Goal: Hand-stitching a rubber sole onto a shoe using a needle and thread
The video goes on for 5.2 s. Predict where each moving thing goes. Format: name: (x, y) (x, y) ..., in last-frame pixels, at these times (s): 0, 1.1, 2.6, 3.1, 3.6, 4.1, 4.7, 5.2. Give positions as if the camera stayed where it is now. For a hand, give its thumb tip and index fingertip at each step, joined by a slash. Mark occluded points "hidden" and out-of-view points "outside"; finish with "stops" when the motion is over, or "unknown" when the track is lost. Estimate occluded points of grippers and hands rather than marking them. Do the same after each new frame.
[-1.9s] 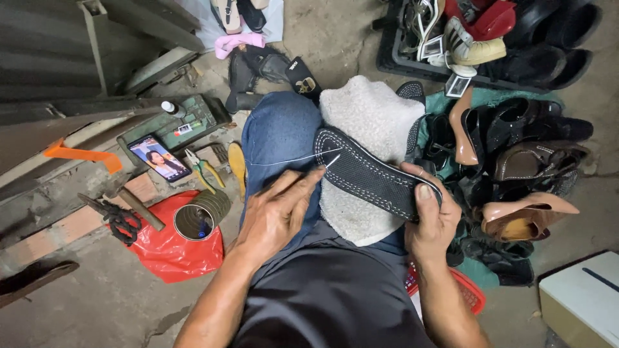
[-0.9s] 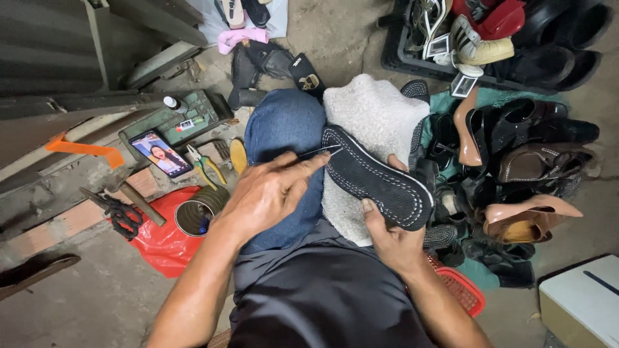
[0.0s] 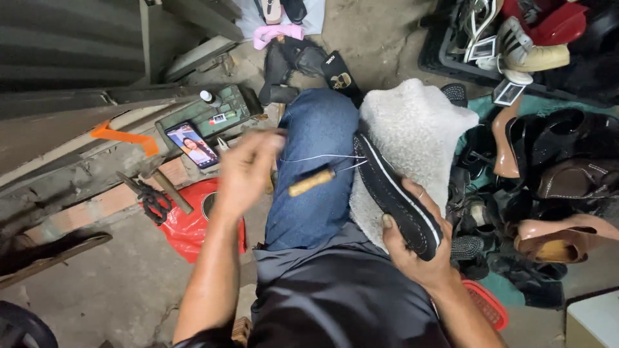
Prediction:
black sandal with white-stitched rubber sole: (396, 197) (399, 199) (382, 208) (376, 206) (361, 215) (357, 219) stops
wooden-handled stitching awl: (323, 178) (323, 178) (357, 166) (354, 167) (351, 180) (349, 186) hidden hidden
white thread: (321, 157) (321, 157) hidden (394, 164) (388, 177) (395, 181) (308, 163) (327, 167)
left hand: (277, 143)/(286, 139) (202, 140)/(181, 125) (342, 177)/(354, 159) (344, 174)/(348, 165) (344, 185)/(345, 180) (339, 192)/(343, 186) (344, 189)/(343, 192) (342, 186)/(341, 189)
right hand: (388, 215)/(409, 181) (389, 221)/(410, 183) (419, 237)/(420, 189) (404, 188)/(411, 186) (395, 202)/(414, 168) (439, 194)/(449, 183) (399, 230)/(390, 227) (373, 206)/(366, 182)

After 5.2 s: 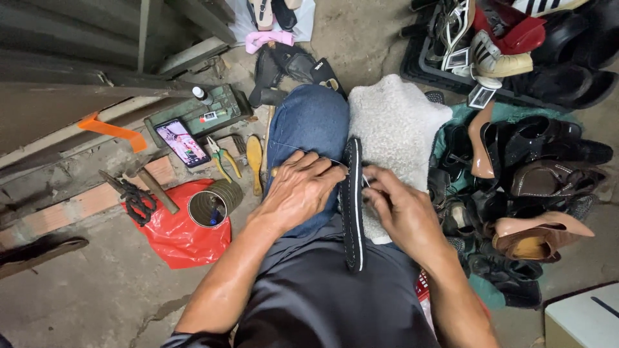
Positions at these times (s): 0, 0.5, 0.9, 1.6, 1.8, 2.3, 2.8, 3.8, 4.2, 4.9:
wooden-handled stitching awl: hidden (337, 179) (284, 178) (328, 191) (340, 203) (331, 195) (339, 194) (333, 201) stops
white thread: (324, 158) (317, 160) (322, 173) (329, 167) (339, 168) (337, 172) (341, 170) (344, 174) (292, 179) (296, 178)
left hand: (340, 175)/(339, 179) (346, 188)/(325, 184) (316, 193)/(282, 186) (320, 195)/(326, 168) (334, 205)/(335, 199) (332, 184)/(321, 192) (336, 194)/(339, 188) (335, 195)/(336, 196) (332, 201)/(344, 177) (329, 201)/(343, 177)
right hand: (369, 194)/(362, 171) (368, 195)/(353, 168) (374, 190)/(358, 166) (390, 236)/(401, 246) (361, 226)/(375, 186) (355, 224)/(371, 213) (359, 222)/(370, 210) (370, 199)/(380, 211) (407, 199)/(393, 218) (352, 284)/(366, 223)

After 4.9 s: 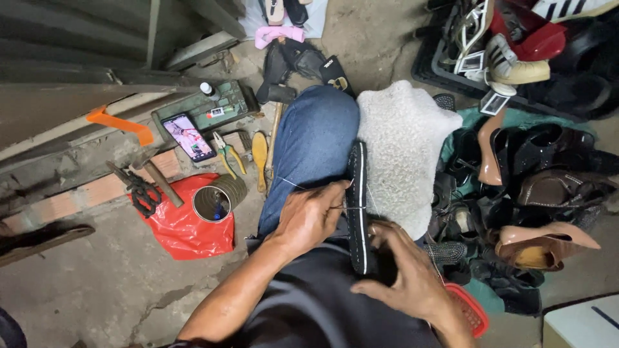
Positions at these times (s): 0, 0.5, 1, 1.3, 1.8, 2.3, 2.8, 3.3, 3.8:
black sandal with white-stitched rubber sole: (358, 208) (420, 194) (449, 185) (448, 183) (432, 194) (395, 206) (374, 200) (365, 201) (362, 204)
wooden-handled stitching awl: (339, 208) (367, 199) (383, 174) (390, 172) (384, 169) (364, 172) (362, 167) (359, 161) (360, 161)
white thread: (292, 184) (292, 184) (292, 184) (292, 184) (292, 184) hidden hidden hidden (407, 172)
left hand: (332, 207)/(347, 183) (373, 191)/(385, 179) (360, 197)/(379, 183) (366, 190)/(384, 181) (351, 189)/(381, 176) (349, 184)/(372, 165) (343, 172)/(354, 162) (347, 164)/(358, 164) (347, 167)/(355, 158)
right hand: (352, 292)/(369, 230) (395, 213)/(404, 203) (432, 194)/(417, 221) (431, 194)/(418, 218) (402, 205)/(416, 206) (382, 217)/(383, 211) (447, 187)/(460, 197) (400, 194)/(394, 186) (457, 185)/(447, 184)

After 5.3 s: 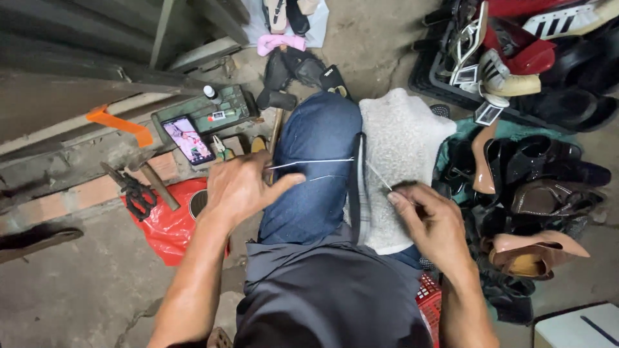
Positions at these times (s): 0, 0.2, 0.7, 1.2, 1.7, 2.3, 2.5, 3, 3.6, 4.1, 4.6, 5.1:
black sandal with white-stitched rubber sole: (359, 189) (360, 192) (360, 192) (390, 198) (392, 190) (385, 191) (368, 193) (372, 195) (376, 193) (392, 191) (400, 188) (412, 187)
wooden-handled stitching awl: (272, 168) (303, 177) (352, 177) (360, 176) (361, 168) (247, 189) (268, 191) (341, 191) (346, 195) (360, 200) (343, 191) (236, 158)
white thread: (324, 161) (333, 164) (358, 163) (365, 163) (360, 154) (320, 166) (327, 159) (312, 163) (308, 162) (322, 163) stops
left hand: (299, 181)/(266, 173) (318, 181)/(302, 179) (350, 177)/(344, 176) (355, 176)/(349, 170) (354, 162)/(358, 158) (266, 187)/(271, 181) (290, 180)/(292, 156) (342, 188)/(351, 170) (342, 194)/(356, 169) (356, 199)/(367, 169) (340, 182)/(353, 175) (237, 162)/(208, 144)
right hand: (390, 200)/(392, 203) (420, 212)/(407, 221) (372, 233)/(405, 169) (408, 233)/(409, 188) (419, 218)/(400, 218) (394, 236)/(394, 219) (479, 205)/(478, 217) (439, 189)/(462, 170) (440, 223)/(424, 219) (395, 244)/(404, 204) (429, 228)/(422, 213) (457, 226)/(444, 227)

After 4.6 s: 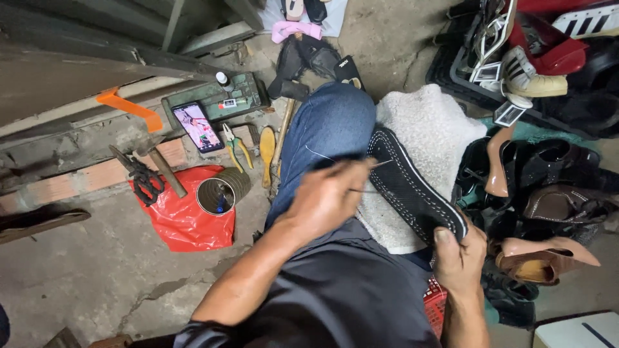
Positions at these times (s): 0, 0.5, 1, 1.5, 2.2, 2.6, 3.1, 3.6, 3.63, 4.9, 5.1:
black sandal with white-stitched rubber sole: (413, 189) (425, 189) (428, 191) (430, 191) (431, 193) (430, 190) (415, 186) (440, 188) (442, 188) (446, 192) (447, 195)
wooden-handled stitching awl: (356, 190) (244, 150) (243, 145) (243, 144) (244, 144) (260, 151) (297, 158) (359, 179) (353, 175) (412, 173) (400, 170)
left hand: (353, 181)/(367, 174) (245, 153)/(216, 133) (243, 151)/(208, 138) (243, 148)/(208, 135) (243, 148)/(209, 136) (261, 153)/(232, 138) (316, 136)/(323, 132) (367, 177)/(386, 143) (363, 173)/(382, 143) (381, 193)/(407, 181) (366, 184)/(396, 175)
right hand: (441, 232)/(434, 216) (470, 231)/(455, 232) (477, 231)/(456, 229) (479, 232)/(457, 229) (479, 235)/(460, 231) (478, 234)/(455, 225) (455, 221)/(439, 239) (455, 213)/(454, 213) (458, 213)/(456, 212) (446, 222)/(449, 208) (426, 221)/(444, 191)

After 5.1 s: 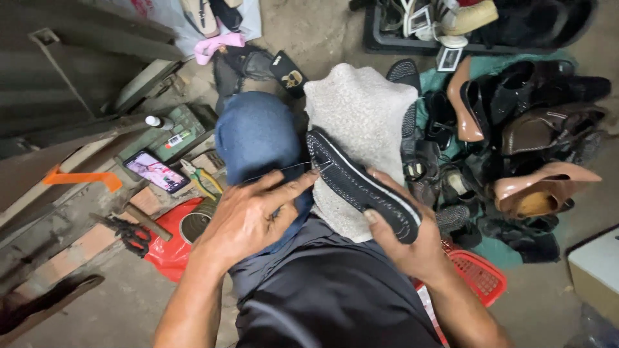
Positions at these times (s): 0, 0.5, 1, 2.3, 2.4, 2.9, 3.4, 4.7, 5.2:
black sandal with white-stitched rubber sole: (363, 187) (339, 198) (314, 204) (299, 209) (296, 209) (298, 202) (298, 202) (338, 188) (334, 182)
wooden-handled stitching awl: (319, 172) (309, 175) hidden (290, 177) (282, 181) (248, 196) (278, 199) (289, 187) (213, 208)
white thread: (285, 168) hidden hidden (290, 191) (286, 185) (252, 193) (268, 191) (298, 174) (271, 171)
left hand: (290, 197)/(317, 179) (295, 192)/(317, 170) (287, 189)/(298, 170) (295, 187)/(291, 179) (292, 190)/(279, 185) (266, 198)/(254, 207) (292, 201)/(290, 200) (303, 186)/(308, 181) (233, 190)/(227, 173)
right hand: (365, 212)/(373, 177) (352, 227)/(359, 187) (394, 195)/(390, 186) (341, 191)/(323, 154) (343, 182)/(334, 150) (371, 210)/(365, 222) (310, 250)/(320, 168) (368, 227)/(358, 200) (361, 230)/(362, 206)

